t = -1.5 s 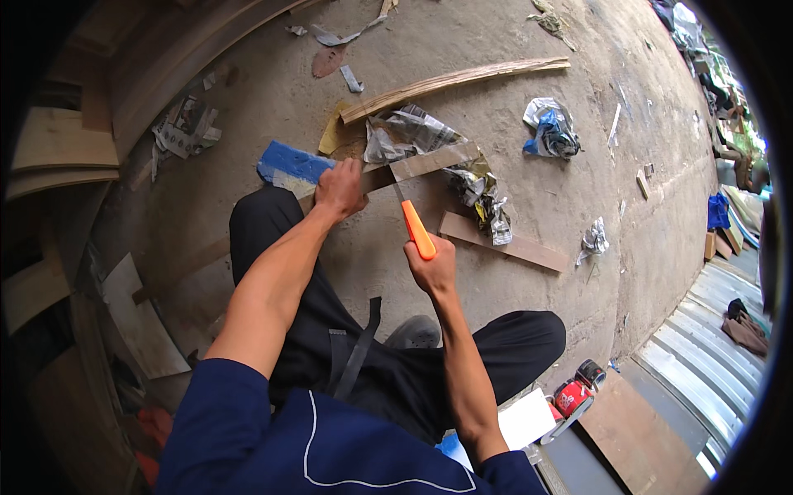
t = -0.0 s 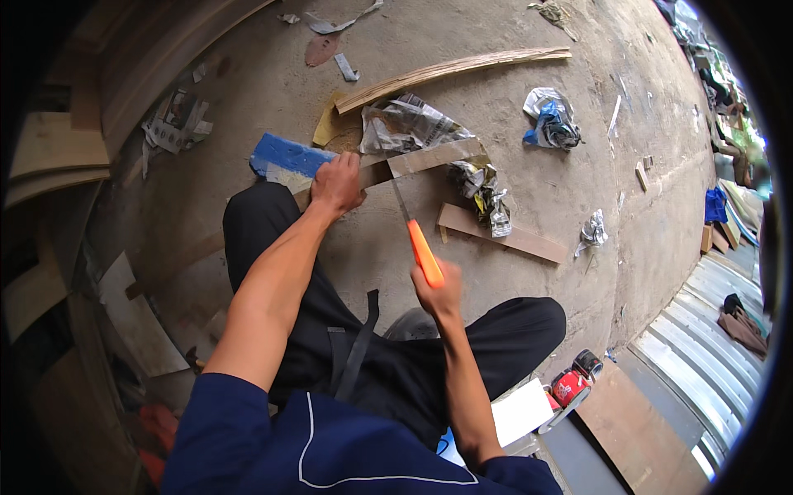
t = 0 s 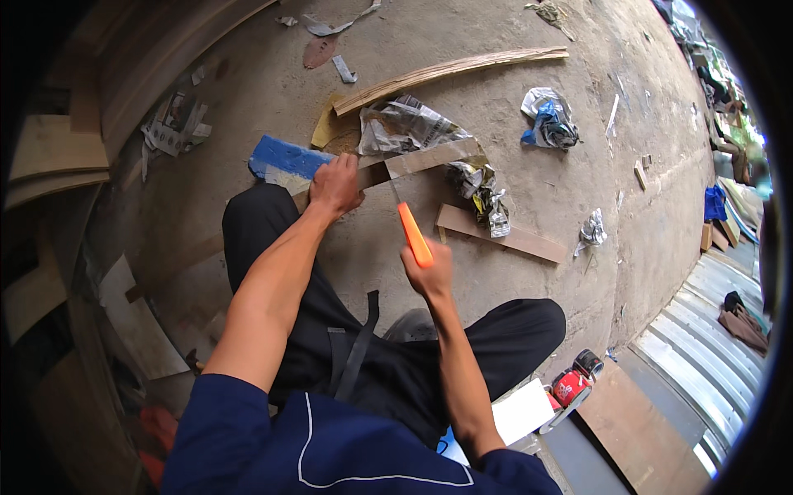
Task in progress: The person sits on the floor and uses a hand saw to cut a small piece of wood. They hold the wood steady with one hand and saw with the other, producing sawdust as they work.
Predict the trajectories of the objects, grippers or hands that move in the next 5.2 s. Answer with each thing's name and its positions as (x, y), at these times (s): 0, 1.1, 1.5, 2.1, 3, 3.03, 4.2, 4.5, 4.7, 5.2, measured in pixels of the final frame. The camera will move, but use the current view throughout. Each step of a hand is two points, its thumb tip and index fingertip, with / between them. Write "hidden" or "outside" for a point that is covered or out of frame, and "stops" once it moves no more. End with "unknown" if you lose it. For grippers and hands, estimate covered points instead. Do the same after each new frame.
hand saw with orange handle: (405, 214) (420, 242) (426, 257) (409, 223) (423, 262) (421, 253) (418, 247) (420, 253) (410, 213) (407, 212)
right hand: (407, 258)/(415, 263) (418, 273)/(424, 277) (419, 283)/(425, 288) (408, 258)/(415, 265) (421, 291)/(428, 297) (420, 285)/(426, 291) (419, 285)/(427, 293) (418, 283)/(425, 288) (414, 254)/(422, 260) (409, 251)/(417, 256)

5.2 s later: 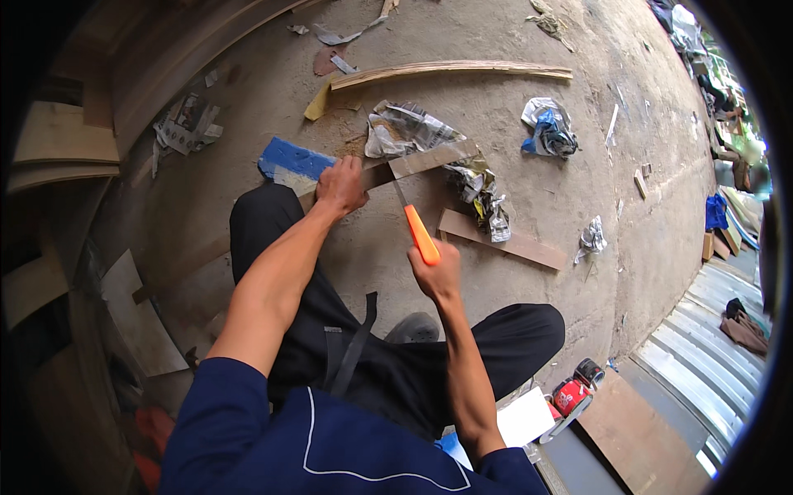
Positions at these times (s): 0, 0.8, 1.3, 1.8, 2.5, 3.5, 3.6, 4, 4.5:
hand saw with orange handle: (411, 215) (413, 218) (416, 238) (410, 214) (411, 223) (425, 247) (425, 240) (426, 247) (411, 215)
right hand: (413, 253)/(420, 259) (409, 250)/(419, 256) (415, 272)/(422, 278) (409, 246)/(419, 255) (413, 262)/(421, 269) (421, 271)/(429, 278) (424, 272)/(431, 279) (421, 276)/(427, 282) (413, 256)/(420, 263)

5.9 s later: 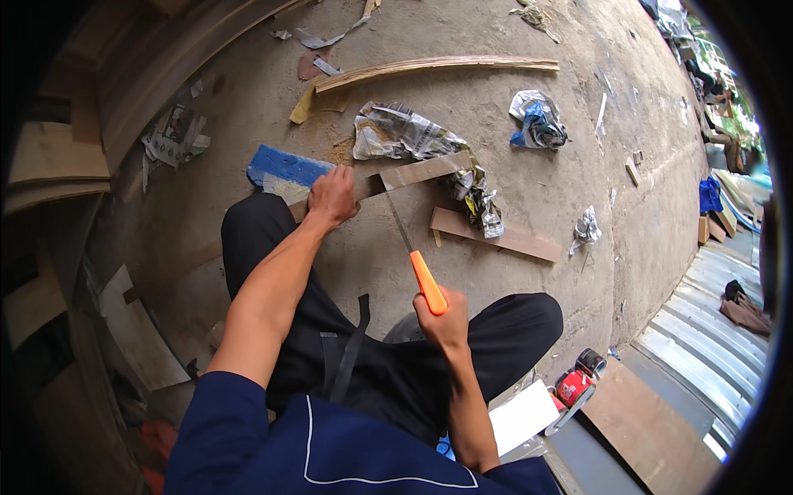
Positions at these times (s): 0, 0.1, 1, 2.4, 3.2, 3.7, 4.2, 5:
hand saw with orange handle: (416, 259) (406, 235) (404, 222) (422, 272) (425, 273) (407, 230) stops
right hand: (411, 286)/(420, 293) (406, 269)/(414, 277) (403, 259)/(412, 267) (418, 294)/(425, 299) (419, 293)/(425, 299) (412, 273)/(421, 278) (405, 259)/(414, 266) (406, 265)/(414, 274)

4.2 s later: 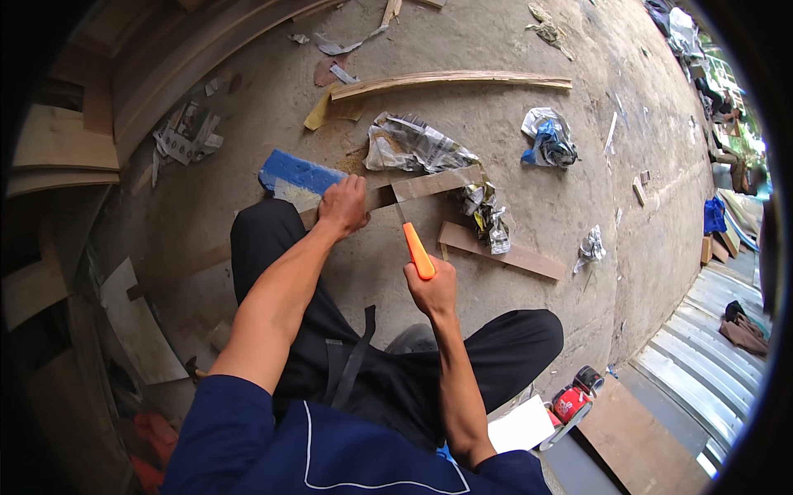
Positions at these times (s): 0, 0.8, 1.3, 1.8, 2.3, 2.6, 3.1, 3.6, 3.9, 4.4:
hand saw with orange handle: (410, 234) (412, 236) (413, 242) (416, 266) (424, 286) (421, 277) (430, 295) (420, 261) (424, 286) (420, 270)
right hand: (409, 270)/(418, 277) (410, 276)/(417, 284) (412, 283)/(420, 291) (415, 299)/(423, 307) (418, 311)/(425, 319) (418, 307)/(423, 313) (421, 314)/(428, 323) (419, 298)/(427, 306) (417, 316)/(423, 323) (419, 302)/(425, 307)

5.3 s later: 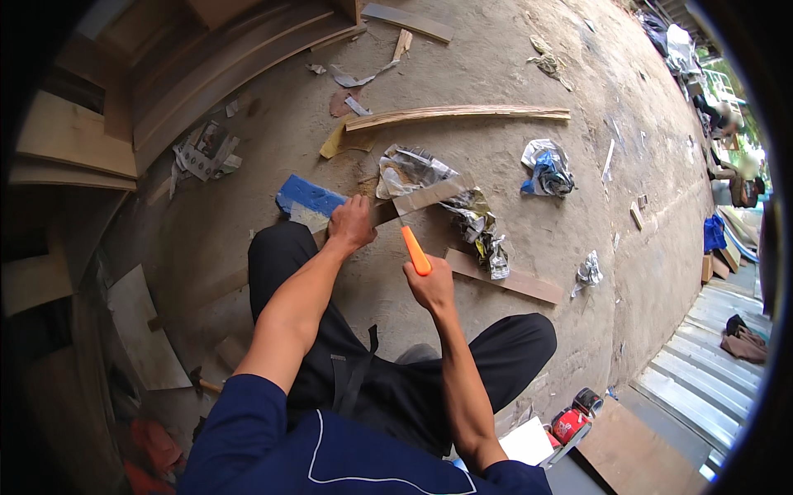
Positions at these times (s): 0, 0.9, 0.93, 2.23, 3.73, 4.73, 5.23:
hand saw with orange handle: (409, 236) (433, 296) (430, 296) (429, 307) (422, 268) (425, 297) (430, 284)
long flat notched wooden strip: (383, 213) (379, 215) (378, 214) (381, 217) (384, 217) (389, 237) (388, 226)
left hand: (370, 226)/(363, 205) (368, 230)/(362, 210) (367, 228)/(361, 209) (368, 232)/(364, 211) (367, 228)/(365, 211) (370, 239)/(371, 226) (369, 235)/(369, 220)
right hand: (407, 264)/(416, 272) (430, 324)/(438, 330) (429, 323)/(436, 329) (425, 330)/(432, 336) (424, 302)/(432, 308) (420, 321)/(426, 331) (430, 316)/(437, 322)

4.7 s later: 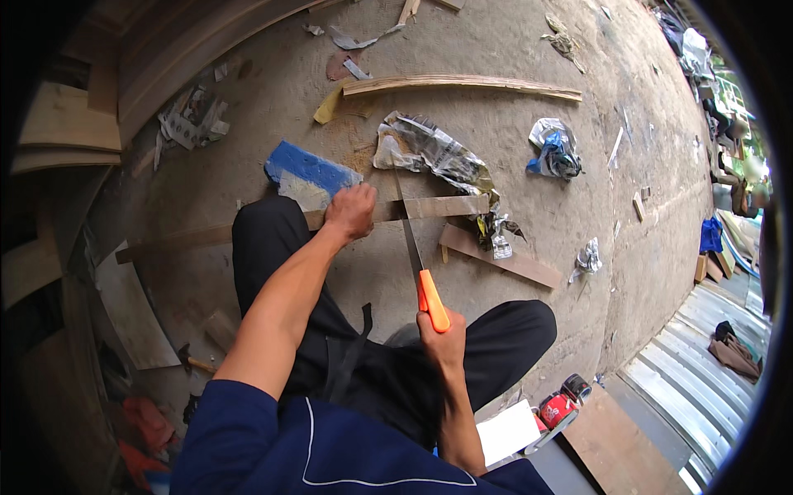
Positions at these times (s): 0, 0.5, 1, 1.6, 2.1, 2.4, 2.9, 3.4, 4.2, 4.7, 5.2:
hand saw with orange handle: (425, 278) (431, 265) (416, 272) (491, 258) (469, 255) (470, 257) (455, 260) (421, 261) (408, 269) (417, 247) (425, 278)
long flat notched wooden strip: (388, 210) (387, 198) (384, 211) (385, 196) (398, 191) (379, 196) (383, 188) (381, 188) (381, 201) (381, 184) (377, 189)
left hand: (367, 212)/(369, 197) (367, 208)/(368, 191) (368, 222)/(368, 200) (372, 212)/(367, 186) (400, 206)/(387, 181) (389, 166)/(379, 174) (381, 201)/(373, 177) (380, 202)/(367, 177) (378, 213)/(368, 186) (378, 198)/(365, 176) (367, 204)/(363, 179)
right hand: (419, 304)/(425, 314) (429, 299)/(436, 306) (410, 306)/(416, 311) (480, 298)/(479, 303) (458, 289)/(459, 294) (458, 291)/(459, 298) (445, 295)/(446, 294) (418, 293)/(422, 294) (407, 300)/(413, 305) (416, 278)/(420, 285) (422, 305)/(425, 308)

